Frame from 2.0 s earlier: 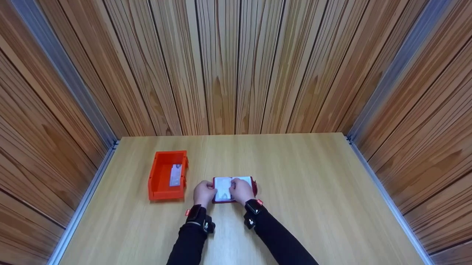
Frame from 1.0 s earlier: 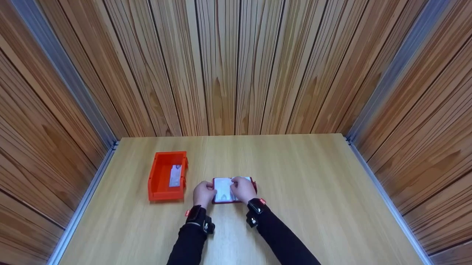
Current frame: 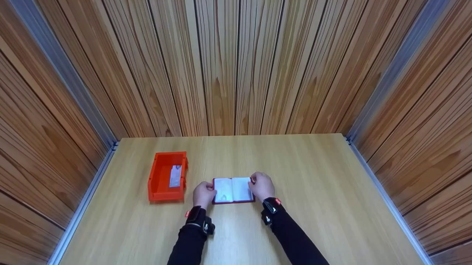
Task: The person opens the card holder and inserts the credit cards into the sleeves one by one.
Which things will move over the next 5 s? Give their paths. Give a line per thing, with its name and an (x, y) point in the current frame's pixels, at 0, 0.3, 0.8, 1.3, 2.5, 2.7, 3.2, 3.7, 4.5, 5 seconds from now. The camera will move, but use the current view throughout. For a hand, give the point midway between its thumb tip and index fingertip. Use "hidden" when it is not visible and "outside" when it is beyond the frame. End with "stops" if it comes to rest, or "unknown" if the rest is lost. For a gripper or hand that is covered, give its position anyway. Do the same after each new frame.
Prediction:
left hand: (217, 190) (217, 190) (217, 190) (217, 190) (202, 171) (193, 169) (177, 170) (175, 174) stops

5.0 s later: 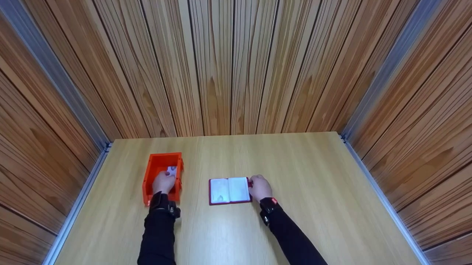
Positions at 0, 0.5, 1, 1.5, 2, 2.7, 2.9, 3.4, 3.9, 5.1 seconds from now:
white credit card: (171, 177) (171, 176) (173, 173) (172, 172) (172, 173) (169, 158) (172, 156) (190, 157) (206, 161) (202, 161)
left hand: (173, 176) (173, 175) (173, 176) (173, 176) (171, 176) (166, 163) (170, 161) (185, 163) (201, 168) (198, 166)

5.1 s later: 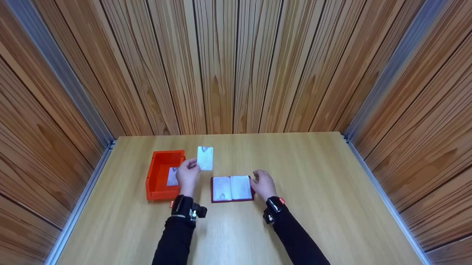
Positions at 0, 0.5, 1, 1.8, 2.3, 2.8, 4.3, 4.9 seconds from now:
white credit card: (205, 158) (177, 155) (165, 167) (172, 175) stops
left hand: (200, 164) (173, 161) (162, 173) (171, 178) (168, 174) (184, 165) (218, 191) (218, 191)

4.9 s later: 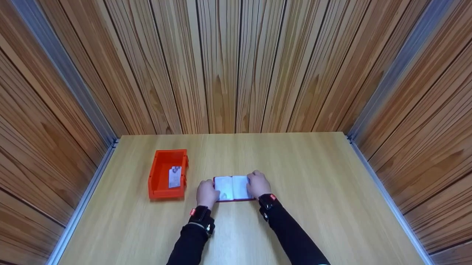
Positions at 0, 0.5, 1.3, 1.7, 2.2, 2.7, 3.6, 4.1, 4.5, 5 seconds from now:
left hand: (220, 191) (220, 190) (220, 191) (220, 191) (220, 185) (235, 186) (236, 191) (234, 190) (230, 188) (223, 187)
right hand: (252, 181) (250, 183) (246, 186) (242, 187) (242, 187) (242, 187) (242, 186) (244, 181) (248, 178) (252, 182)

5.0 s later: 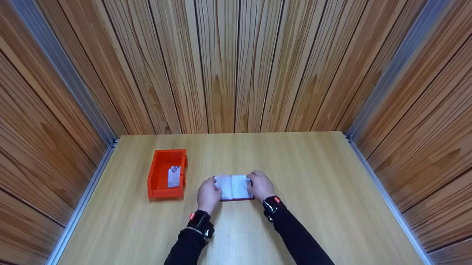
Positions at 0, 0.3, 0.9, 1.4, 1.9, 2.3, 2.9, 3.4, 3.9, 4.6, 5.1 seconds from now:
left hand: (222, 186) (219, 187) (218, 189) (217, 191) (215, 180) (203, 167) (178, 167) (176, 174) (175, 176) stops

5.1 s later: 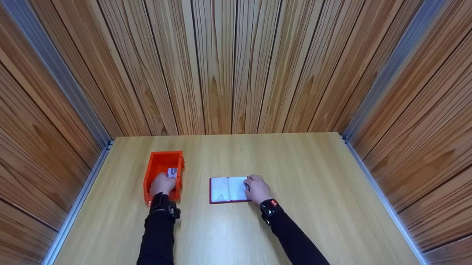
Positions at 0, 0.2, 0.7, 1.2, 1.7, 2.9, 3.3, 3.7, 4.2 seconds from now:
white credit card: (171, 178) (171, 178) (172, 178) (172, 176) (169, 164) (201, 163) (218, 167) (229, 172) (233, 176)
left hand: (174, 181) (174, 181) (174, 180) (173, 178) (169, 165) (198, 164) (213, 169) (224, 173) (228, 177)
right hand: (249, 188) (249, 187) (249, 187) (249, 187) (249, 187) (248, 183) (245, 170) (243, 170) (242, 173)

